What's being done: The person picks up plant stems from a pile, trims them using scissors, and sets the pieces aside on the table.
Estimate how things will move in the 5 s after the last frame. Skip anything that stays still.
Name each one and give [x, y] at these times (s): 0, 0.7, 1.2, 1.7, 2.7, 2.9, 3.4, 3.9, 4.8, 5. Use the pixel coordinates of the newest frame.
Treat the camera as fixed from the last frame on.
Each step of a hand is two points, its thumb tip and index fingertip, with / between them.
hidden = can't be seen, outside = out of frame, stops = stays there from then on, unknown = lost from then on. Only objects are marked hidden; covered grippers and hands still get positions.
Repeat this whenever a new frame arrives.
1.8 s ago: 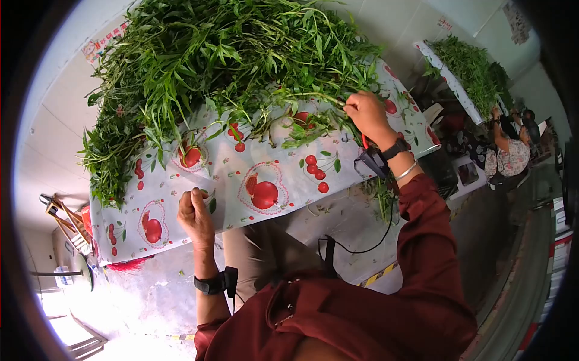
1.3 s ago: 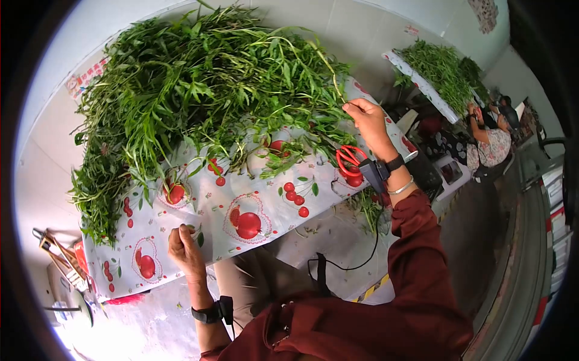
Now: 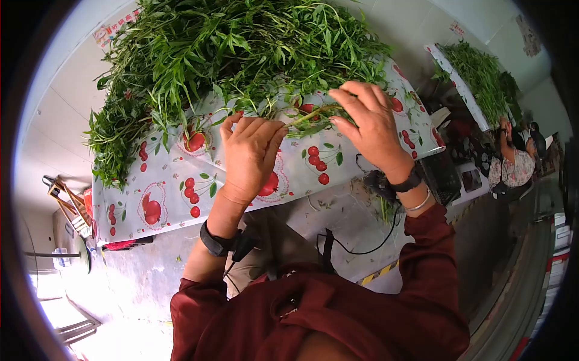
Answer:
long pale leafy stem: [315, 114] [236, 121] [129, 146] [115, 136] hidden hidden hidden hidden hidden hidden
left hand: [282, 132]/[279, 129] [208, 150]/[204, 148] [115, 162]/[114, 159] [109, 150]/[112, 146] [137, 116]/[137, 116] [137, 116]/[137, 113] [138, 118]/[136, 120] [135, 117]/[136, 125] [422, 154]/[446, 125] [418, 172]/[439, 145]
right hand: [340, 115]/[340, 100] [389, 123]/[393, 128] [393, 142]/[394, 135] [395, 140]/[394, 136] [396, 141]/[395, 136] [396, 141]/[395, 136] [396, 141]/[394, 136] [394, 140]/[393, 136] [399, 145]/[400, 141] [398, 144]/[399, 140]

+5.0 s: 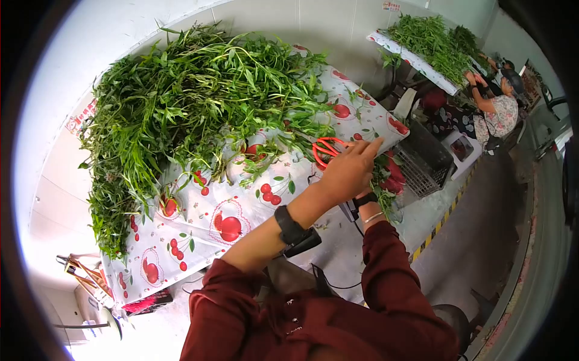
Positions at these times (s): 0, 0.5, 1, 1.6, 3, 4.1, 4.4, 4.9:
bunch of narrow-leaved stems: hidden hidden [149, 139] [149, 139] [149, 139] [169, 157] [190, 173] [200, 207]
left hand: [369, 173]/[380, 136] [314, 192]/[308, 165] [251, 211]/[234, 191] [241, 211]/[230, 195] [241, 212]/[236, 201] [244, 217]/[237, 203] stops
right hand: [350, 150]/[348, 146] [349, 150]/[346, 146] [350, 138]/[347, 135] [247, 105]/[249, 100] [220, 116]/[229, 111] [180, 107]/[175, 106] [199, 124]/[198, 126] [239, 177]/[237, 172]

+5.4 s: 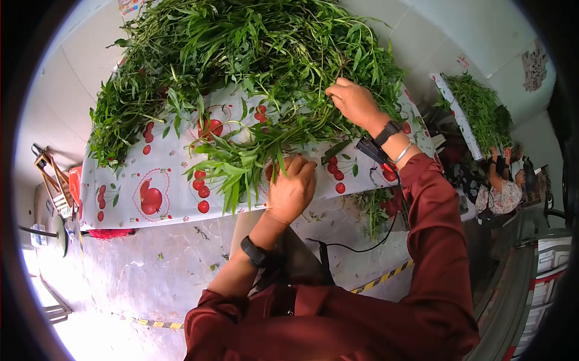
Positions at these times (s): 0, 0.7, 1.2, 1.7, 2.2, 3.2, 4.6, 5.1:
red-handled scissors: [388, 169] [388, 169] [388, 169] [388, 169] [388, 169] [388, 169] [406, 177] [428, 172]
bunch of narrow-leaved stems: [251, 155] [319, 92] [313, 65] [319, 88] [325, 108] stops
green stalks with leafy tips: hidden hidden hidden hidden [376, 40] [302, 148] [291, 134] [290, 138]
left hand: [310, 175]/[314, 166] [313, 175]/[316, 164] [311, 173]/[313, 166] [311, 174]/[313, 166] [313, 173]/[315, 166] [306, 140]/[311, 143] [296, 127]/[301, 123] [293, 131]/[297, 129]
right hand: [334, 98]/[329, 92] [391, 81]/[398, 84] [374, 118]/[380, 117] [383, 105]/[386, 104] [402, 76]/[404, 77] [388, 154]/[390, 144] [404, 185]/[402, 187] [424, 173]/[416, 175]

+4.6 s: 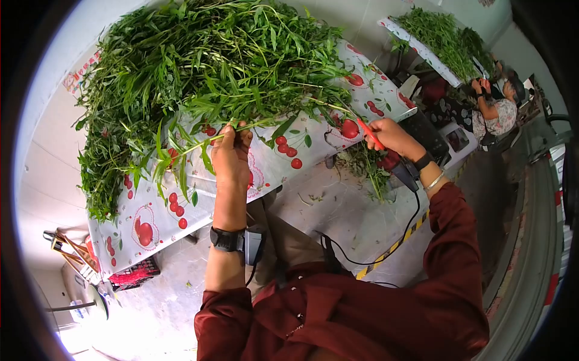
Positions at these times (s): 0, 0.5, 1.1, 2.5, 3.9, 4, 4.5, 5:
red-handled scissors: [365, 128] [384, 114] [352, 157] [368, 155] [320, 112] [293, 121] [292, 125] [326, 95]
green stalks with leafy tips: [226, 134] [229, 138] [231, 138] [245, 125] [241, 126] [243, 123] [245, 139] [236, 132]
left hand: [227, 127]/[233, 121] [229, 131]/[233, 128] [230, 132]/[237, 129] [262, 120]/[268, 116] [267, 120]/[277, 118] [271, 119]/[280, 116] [265, 129]/[275, 127] [239, 124]/[248, 120]
right hand: [367, 137]/[367, 140] [381, 116]/[375, 122] [354, 156]/[337, 170] [362, 155]/[358, 167] [313, 120]/[306, 110] [294, 128]/[295, 119] [295, 132]/[294, 119] [328, 103]/[327, 91]

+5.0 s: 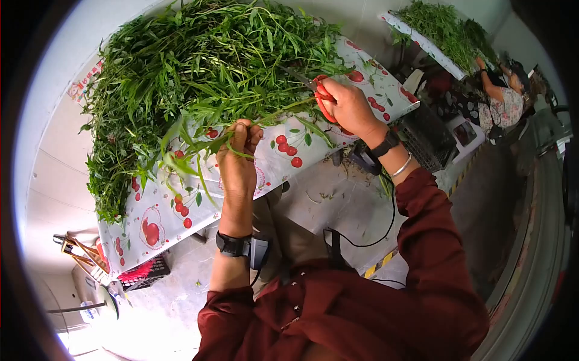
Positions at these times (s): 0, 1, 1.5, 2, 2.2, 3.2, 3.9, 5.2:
red-handled scissors: [320, 93] [371, 99] [337, 147] [311, 176] [340, 143] [304, 122] [300, 181] [285, 103]
green stalks with leafy tips: [233, 134] [220, 138] [222, 142] [223, 143] [222, 136] [225, 131] [210, 137] [209, 155]
left hand: [236, 125]/[245, 121] [229, 128]/[234, 122] [243, 126]/[246, 116] [245, 125]/[248, 116] [246, 121]/[250, 113] [226, 132]/[235, 122] [211, 135]/[221, 129] [217, 148]/[227, 145]
right hand: [324, 100]/[322, 89] [361, 100]/[359, 103] [332, 146]/[317, 147] [300, 184]/[300, 186] [317, 157]/[313, 144] [304, 122]/[306, 114] [291, 185]/[282, 191] [297, 104]/[288, 97]

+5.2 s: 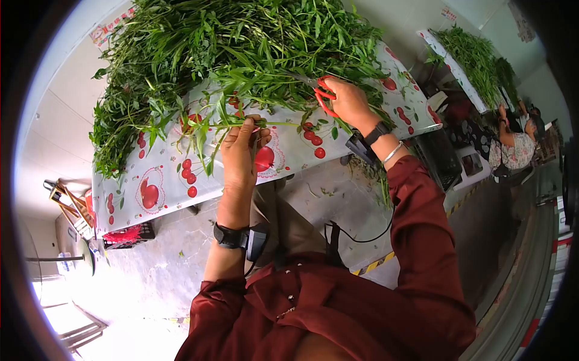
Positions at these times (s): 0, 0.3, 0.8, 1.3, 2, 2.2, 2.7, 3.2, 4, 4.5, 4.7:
red-handled scissors: [321, 92] [324, 85] [326, 95] [330, 103] [328, 112] [357, 110] [373, 129] [359, 118] [361, 97] [356, 99] [356, 99]
green stalks with leafy tips: [235, 125] [240, 124] [276, 111] [264, 117] [270, 122] [257, 121] [261, 117] [271, 117] [248, 117] [268, 111] [265, 108]
left hand: [246, 119]/[256, 118] [255, 122]/[264, 118] [295, 115]/[299, 108] [282, 115]/[286, 111] [296, 121]/[300, 114] [279, 114]/[284, 109] [274, 108]/[279, 101] [291, 116]/[297, 110] [270, 114]/[277, 116] [290, 114]/[295, 115] [289, 119]/[296, 124]
right hand: [333, 96]/[325, 86] [334, 89]/[325, 78] [326, 107]/[318, 96] [320, 109]/[316, 96] [320, 116]/[314, 108] [347, 116]/[345, 107] [363, 128]/[355, 134] [343, 123]/[340, 122] [367, 95]/[370, 81] [319, 136]/[315, 129] [325, 125]/[325, 130]

